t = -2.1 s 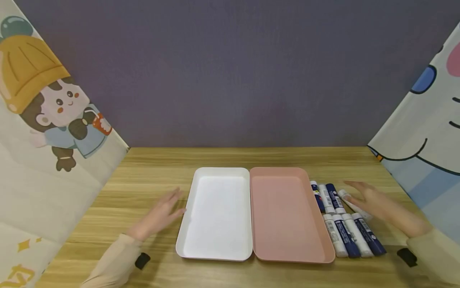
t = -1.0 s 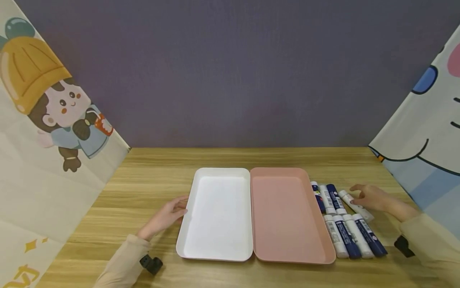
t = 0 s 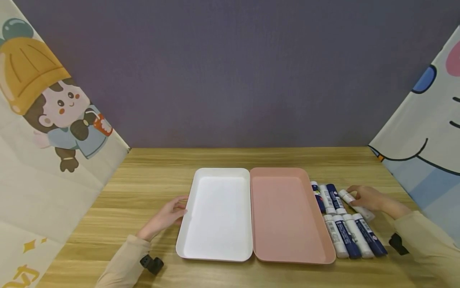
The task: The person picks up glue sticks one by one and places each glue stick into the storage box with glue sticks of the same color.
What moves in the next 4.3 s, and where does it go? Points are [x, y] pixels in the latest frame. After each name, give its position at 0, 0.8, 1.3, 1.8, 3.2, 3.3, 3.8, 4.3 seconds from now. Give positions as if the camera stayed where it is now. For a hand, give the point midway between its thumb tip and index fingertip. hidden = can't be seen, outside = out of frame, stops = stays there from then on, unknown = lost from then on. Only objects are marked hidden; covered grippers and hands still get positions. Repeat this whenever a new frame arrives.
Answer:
white glue stick: [356, 201] [354, 193] [336, 183] [320, 175] [277, 189] stops

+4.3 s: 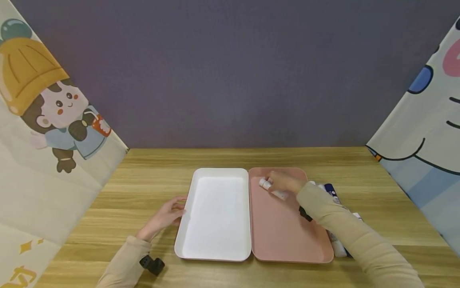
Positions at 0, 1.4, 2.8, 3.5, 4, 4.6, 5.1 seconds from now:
right hand: [269, 188] [267, 186] [313, 187] [345, 197] [362, 210] [364, 218] [365, 224]

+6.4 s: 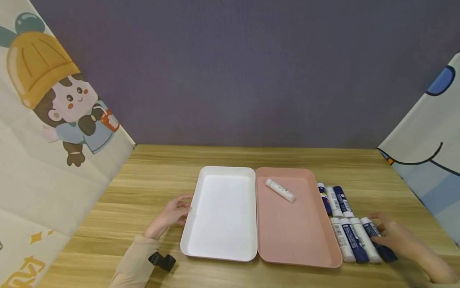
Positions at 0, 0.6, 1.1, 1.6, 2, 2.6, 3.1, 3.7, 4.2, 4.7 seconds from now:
dark blue glue stick: [379, 240] [379, 240] [380, 236] [379, 231] [379, 231] [372, 222] [353, 211] [325, 199] [304, 185] [284, 183]
right hand: [376, 229] [375, 229] [377, 225] [376, 220] [376, 220] [369, 212] [348, 201] [318, 191] [298, 179] [277, 177]

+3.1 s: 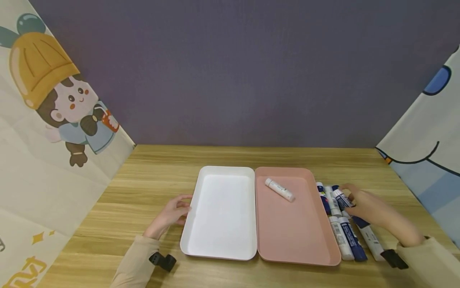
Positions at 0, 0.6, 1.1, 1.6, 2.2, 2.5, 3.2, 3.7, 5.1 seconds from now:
dark blue glue stick: [351, 210] [323, 198] [302, 184] [283, 183] [263, 181] [257, 180] [244, 180] [241, 185] [252, 182]
right hand: [346, 200] [317, 190] [296, 178] [276, 177] [256, 176] [250, 174] [241, 174] [240, 178] [248, 173]

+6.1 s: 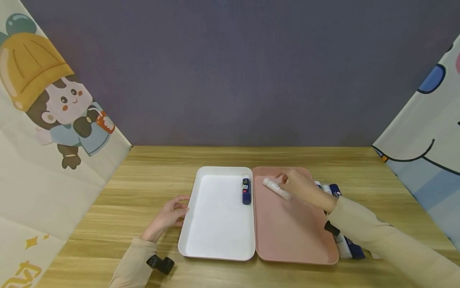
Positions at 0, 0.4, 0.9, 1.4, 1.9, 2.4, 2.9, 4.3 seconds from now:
dark blue glue stick: [336, 190] [336, 190] [336, 190] [336, 190] [336, 190] [331, 214] [332, 213] [333, 209]
right hand: [280, 182] [299, 182] [317, 183] [331, 186] [339, 188] [341, 198] stops

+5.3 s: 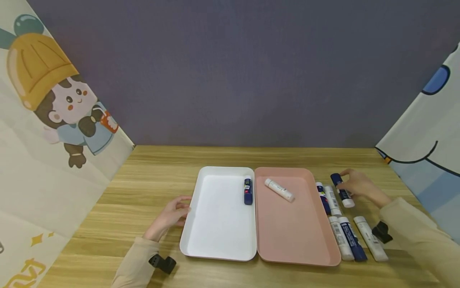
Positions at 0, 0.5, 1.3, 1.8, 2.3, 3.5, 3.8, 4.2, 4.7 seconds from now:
dark blue glue stick: [342, 190] [335, 183] [308, 177] [286, 181] [266, 181] [241, 188] [238, 192] [237, 199] [238, 205]
right hand: [344, 183] [336, 175] [307, 169] [285, 171] [265, 172] [236, 181] [232, 187] [231, 195] [230, 202]

